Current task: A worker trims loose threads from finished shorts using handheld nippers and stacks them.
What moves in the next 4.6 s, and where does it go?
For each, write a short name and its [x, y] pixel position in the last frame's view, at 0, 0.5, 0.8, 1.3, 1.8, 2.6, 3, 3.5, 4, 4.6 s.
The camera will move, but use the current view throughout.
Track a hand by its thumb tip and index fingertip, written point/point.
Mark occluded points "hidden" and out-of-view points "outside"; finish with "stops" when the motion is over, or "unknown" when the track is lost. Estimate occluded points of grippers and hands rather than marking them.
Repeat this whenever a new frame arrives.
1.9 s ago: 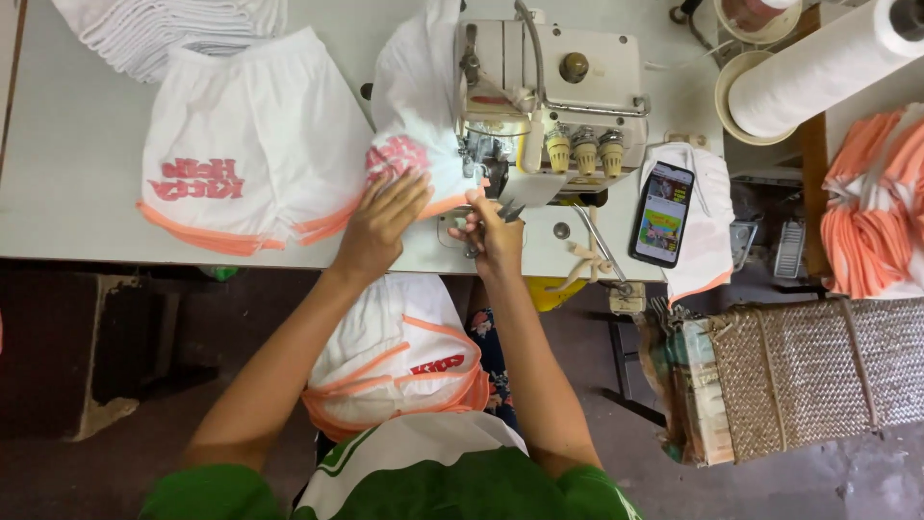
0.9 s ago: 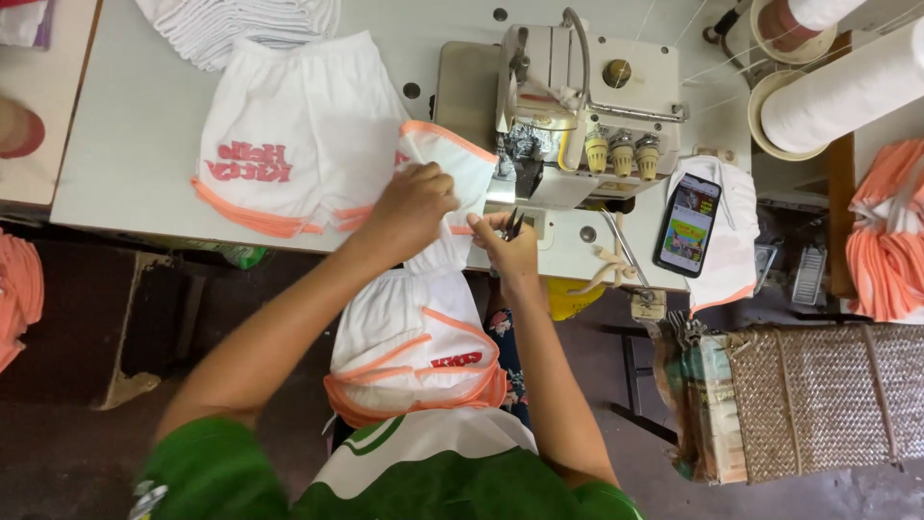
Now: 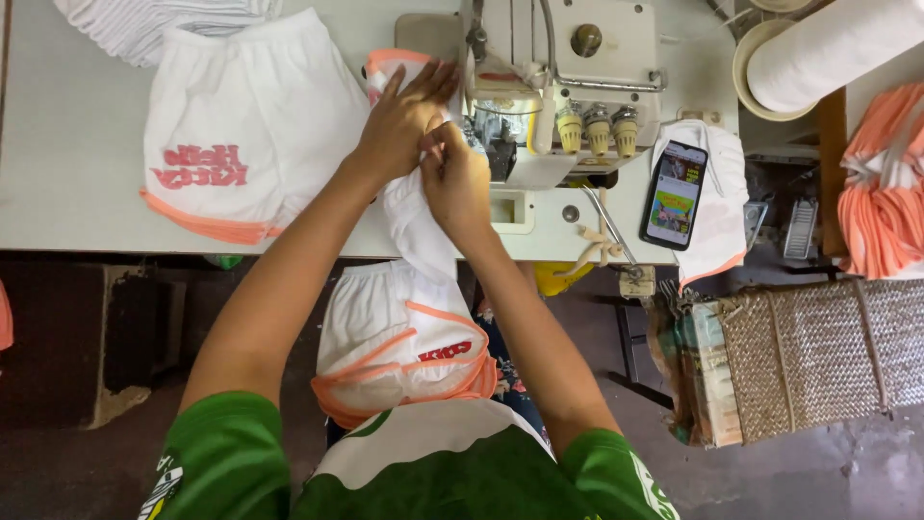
black thread nippers: [437, 150] [482, 204] [480, 184] [442, 214] [403, 278] [444, 329] [451, 297] [451, 285] [546, 238] [552, 224]
white shorts with orange trim: [419, 173] [428, 215] [436, 235] [298, 217] [250, 132] stops
white shorts with orange trim: [401, 329] [401, 329] [401, 329] [401, 329] [401, 329] [397, 324] [401, 335] [403, 337] [430, 257] [428, 222]
left hand: [433, 123]/[456, 79] [416, 186]/[399, 141] [422, 208]/[421, 202] [89, 227]/[106, 198] [279, 296]/[276, 282] [373, 349]/[372, 346] [381, 311]/[380, 309] [383, 302]/[376, 297] [460, 187]/[449, 185] [481, 194]/[479, 161]
right hand: [437, 158]/[434, 158] [472, 215]/[467, 193] [464, 189]/[455, 176] [391, 199]/[376, 198] [377, 274]/[380, 275] [436, 333]/[436, 330] [432, 308]/[431, 304] [424, 298]/[429, 293] [501, 231]/[507, 232] [512, 212]/[517, 209]

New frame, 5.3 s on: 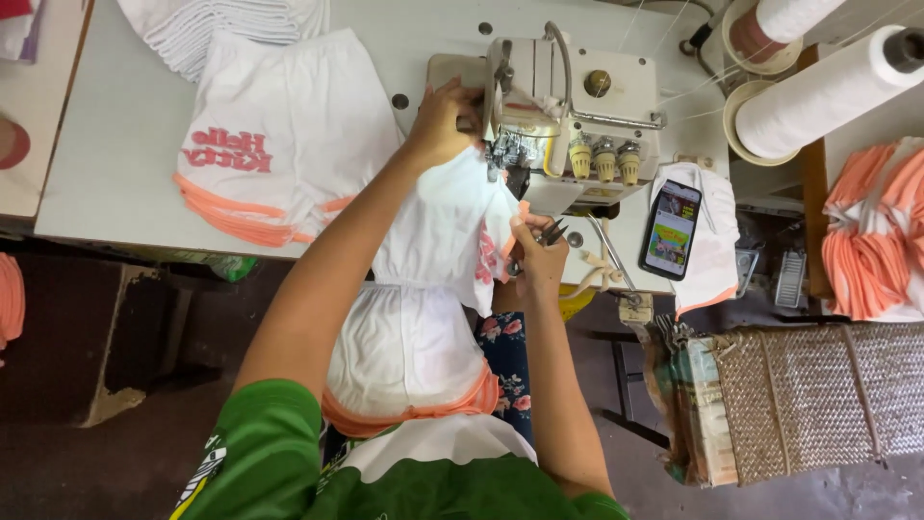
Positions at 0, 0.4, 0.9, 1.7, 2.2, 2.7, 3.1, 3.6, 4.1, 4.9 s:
black thread nippers: [550, 234] [545, 233] [523, 266] [523, 225] [526, 229] [518, 237] [513, 243] [474, 268] [481, 205] [363, 198]
white shorts with orange trim: [445, 224] [450, 220] [436, 221] [429, 124] [416, 114] [426, 203] [433, 201] [423, 214] [427, 244] [208, 158]
left hand: [475, 142]/[481, 137] [470, 180]/[465, 187] [357, 224]/[354, 178] [410, 190]/[433, 163] [395, 141]/[411, 133] [468, 188]/[480, 165] [472, 179]/[479, 154] [430, 191]/[434, 155] [423, 203]/[414, 199] [82, 184]/[111, 165]
right hand: [517, 219]/[523, 220] [513, 218]/[514, 220] [519, 218]/[517, 225] [489, 203]/[496, 225] [508, 205]/[484, 221] [479, 224]/[481, 232] [491, 226]/[499, 221] [457, 263]/[462, 264] [463, 204]/[462, 198] [332, 182]/[320, 178]

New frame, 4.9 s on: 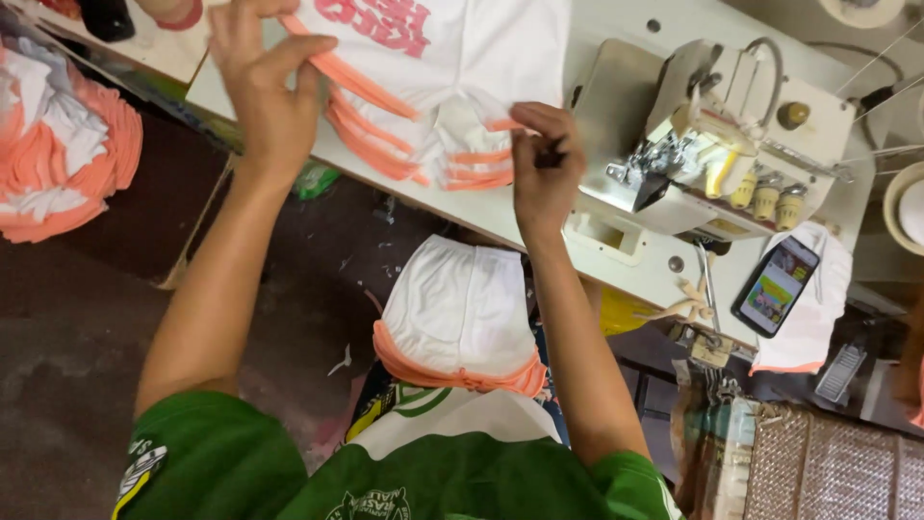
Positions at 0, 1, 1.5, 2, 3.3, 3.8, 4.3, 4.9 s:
black thread nippers: [549, 153] [532, 295] [531, 295] [511, 291] [659, 258] [664, 262] [666, 258] [667, 245]
white shorts with orange trim: [440, 69] [508, 66] stops
white shorts with orange trim: [459, 311] [466, 320] [466, 315] [464, 313] [548, 217] [558, 204] [563, 204] [570, 200]
left hand: [300, 59]/[339, 49] [449, 278]/[455, 276] [467, 278]/[457, 270] [470, 276]/[465, 271] [615, 199]/[623, 187] [632, 211]/[634, 181] [621, 185]/[633, 153] [619, 161]/[627, 146]
right hand: [524, 128]/[516, 121] [517, 302]/[515, 295] [501, 296]/[503, 285] [496, 294]/[495, 286] [626, 235]/[623, 237] [631, 237]/[628, 239] [634, 235]/[635, 236] [638, 223]/[639, 226]

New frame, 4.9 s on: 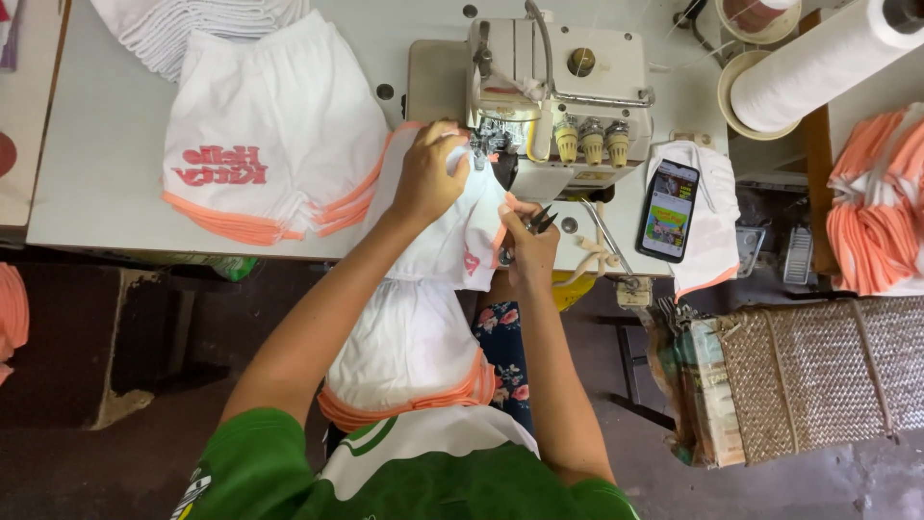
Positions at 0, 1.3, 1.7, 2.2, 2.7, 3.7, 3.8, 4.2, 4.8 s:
black thread nippers: [539, 221] [523, 221] [518, 208] [529, 218] [505, 214] [465, 198] [466, 243] [471, 185] [464, 201]
white shorts with orange trim: [440, 209] [423, 155] [439, 114] [415, 109] [424, 181] [420, 167] [413, 184] [415, 225] [212, 293]
left hand: [465, 159]/[465, 143] [389, 207]/[376, 125] [418, 200]/[450, 185] [412, 129]/[394, 118] [420, 200]/[426, 206] [430, 138]/[441, 95] [420, 166]/[427, 120] [411, 176]/[403, 159] [186, 223]/[203, 214]
right hand: [503, 210]/[508, 212] [493, 208]/[495, 210] [487, 190]/[489, 211] [496, 195]/[499, 225] [464, 205]/[466, 216] [453, 196]/[453, 196] [451, 234]/[452, 236] [466, 195]/[459, 181] [432, 206]/[421, 193]

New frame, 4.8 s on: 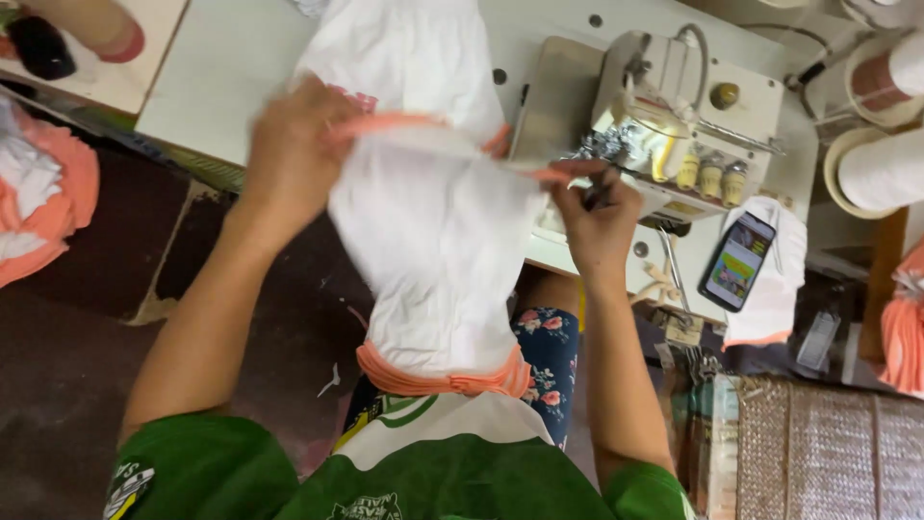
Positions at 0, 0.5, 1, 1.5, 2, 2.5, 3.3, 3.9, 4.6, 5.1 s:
black thread nippers: [593, 192] [477, 196] [491, 368] [508, 312] [494, 312] [498, 277] [618, 269] [632, 248] [635, 232] [634, 227]
white shorts with orange trim: [433, 209] [400, 127] [433, 78] stops
white shorts with orange trim: [440, 335] [440, 335] [442, 316] [441, 317] [443, 313] [444, 318] [504, 248] [507, 220] [514, 209] [521, 213]
left hand: [337, 144]/[355, 140] [306, 169]/[328, 152] [415, 374]/[418, 371] [412, 332]/[420, 332] [446, 310]/[446, 300] [446, 279]/[443, 275] [544, 211]/[537, 206] [590, 204]/[594, 177] [574, 118]/[562, 130] [565, 116]/[574, 123]
right hand: [558, 190]/[554, 174] [459, 192]/[457, 180] [477, 381]/[468, 371] [493, 321]/[487, 314] [472, 318]/[477, 314] [475, 280]/[484, 276] [564, 263]/[575, 262] [590, 232]/[591, 232] [602, 214]/[602, 213] [602, 211]/[602, 208]

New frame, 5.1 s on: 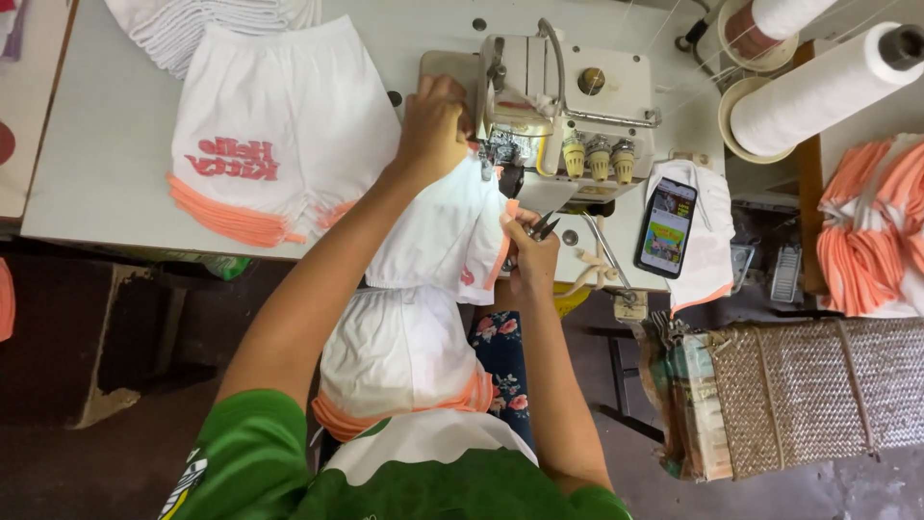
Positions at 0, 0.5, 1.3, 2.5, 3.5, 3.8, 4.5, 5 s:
black thread nippers: [541, 227] [542, 225] [528, 239] [524, 233] [519, 249] [465, 178] [473, 198] [467, 207]
white shorts with orange trim: [445, 231] [442, 224] [440, 226] [423, 119] [450, 210] [433, 196] [429, 254] [292, 252]
left hand: [452, 132]/[463, 137] [457, 133]/[461, 135] [384, 248]/[371, 215] [405, 117]/[389, 127] [471, 187]/[473, 156] [463, 155]/[461, 105] [426, 215]/[415, 218] [176, 213]/[189, 198]
right hand: [507, 218]/[507, 215] [507, 215]/[507, 209] [513, 216]/[511, 221] [497, 210]/[488, 237] [494, 230]/[500, 225] [459, 181]/[456, 182] [462, 202]/[459, 195] [418, 211]/[419, 201]

